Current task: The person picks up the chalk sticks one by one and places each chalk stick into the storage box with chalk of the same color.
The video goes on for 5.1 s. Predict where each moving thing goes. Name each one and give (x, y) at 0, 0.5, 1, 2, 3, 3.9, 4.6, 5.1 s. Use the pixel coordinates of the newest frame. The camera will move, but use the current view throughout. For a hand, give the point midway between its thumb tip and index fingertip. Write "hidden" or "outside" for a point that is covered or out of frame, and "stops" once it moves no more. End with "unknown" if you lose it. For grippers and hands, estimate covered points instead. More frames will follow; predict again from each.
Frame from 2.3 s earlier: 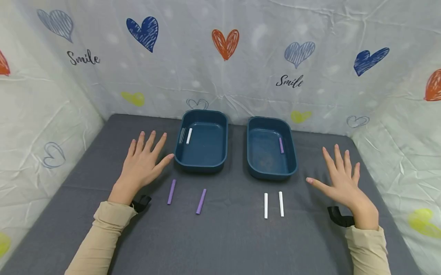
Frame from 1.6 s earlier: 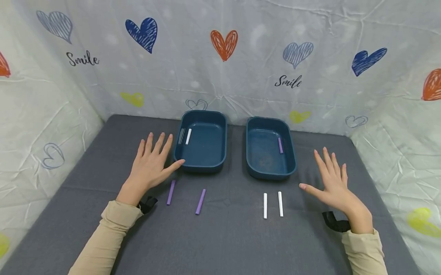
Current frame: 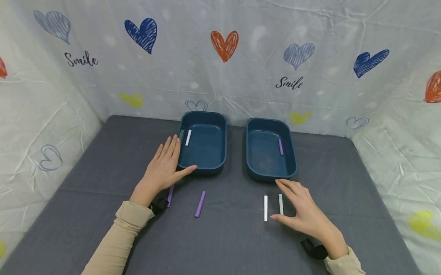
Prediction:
white chalk stick: (266, 209) (266, 209) (266, 209) (265, 208) (254, 199) (244, 181) (232, 164) (224, 151)
right hand: (259, 197) (252, 206) (251, 207) (249, 204) (239, 195) (229, 180) (218, 162) (210, 150)

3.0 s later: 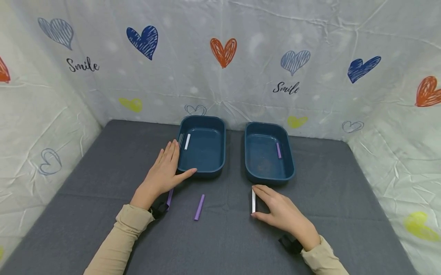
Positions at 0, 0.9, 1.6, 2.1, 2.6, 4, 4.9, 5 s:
white chalk stick: (254, 201) (243, 183) (232, 167) (224, 154) (218, 143) (208, 133) (200, 136) (201, 137)
right hand: (238, 198) (228, 183) (217, 165) (210, 153) (205, 143) (195, 132) (187, 135) (187, 136)

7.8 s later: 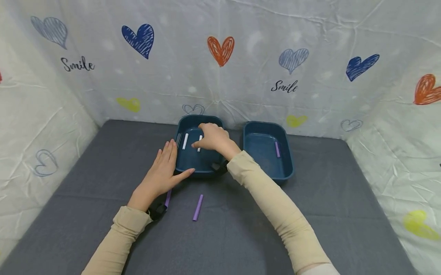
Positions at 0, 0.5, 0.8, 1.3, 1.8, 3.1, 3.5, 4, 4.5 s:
right hand: (184, 136) (192, 140) (199, 147) (220, 153) (242, 161) (268, 187) (264, 196) (260, 206) (260, 204)

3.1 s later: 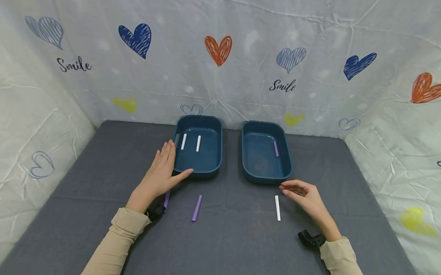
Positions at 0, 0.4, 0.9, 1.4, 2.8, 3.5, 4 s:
white chalk stick: (278, 208) (278, 208) (278, 208) (279, 204) (257, 200) (243, 196) (233, 186)
right hand: (267, 187) (263, 195) (259, 205) (259, 203) (240, 197) (227, 194) (217, 183)

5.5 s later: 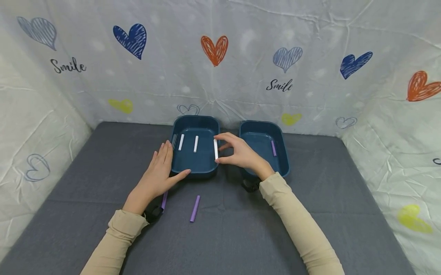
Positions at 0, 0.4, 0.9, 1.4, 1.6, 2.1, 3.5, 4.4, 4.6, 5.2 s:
white chalk stick: (216, 149) (214, 147) (212, 141) (208, 141) (209, 141) hidden hidden hidden hidden (214, 146)
right hand: (202, 148) (199, 146) (197, 140) (194, 140) (194, 140) (194, 139) (196, 145) (196, 145) (196, 145) (191, 143)

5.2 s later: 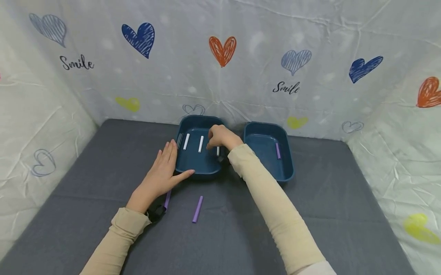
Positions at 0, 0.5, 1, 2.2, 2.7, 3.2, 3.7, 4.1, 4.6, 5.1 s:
purple chalk stick: (198, 209) (198, 209) (198, 209) (198, 209) (198, 209) (198, 209) (197, 209) (198, 209) (199, 207) (206, 203)
right hand: (196, 143) (202, 140) (218, 139) (259, 165) unknown

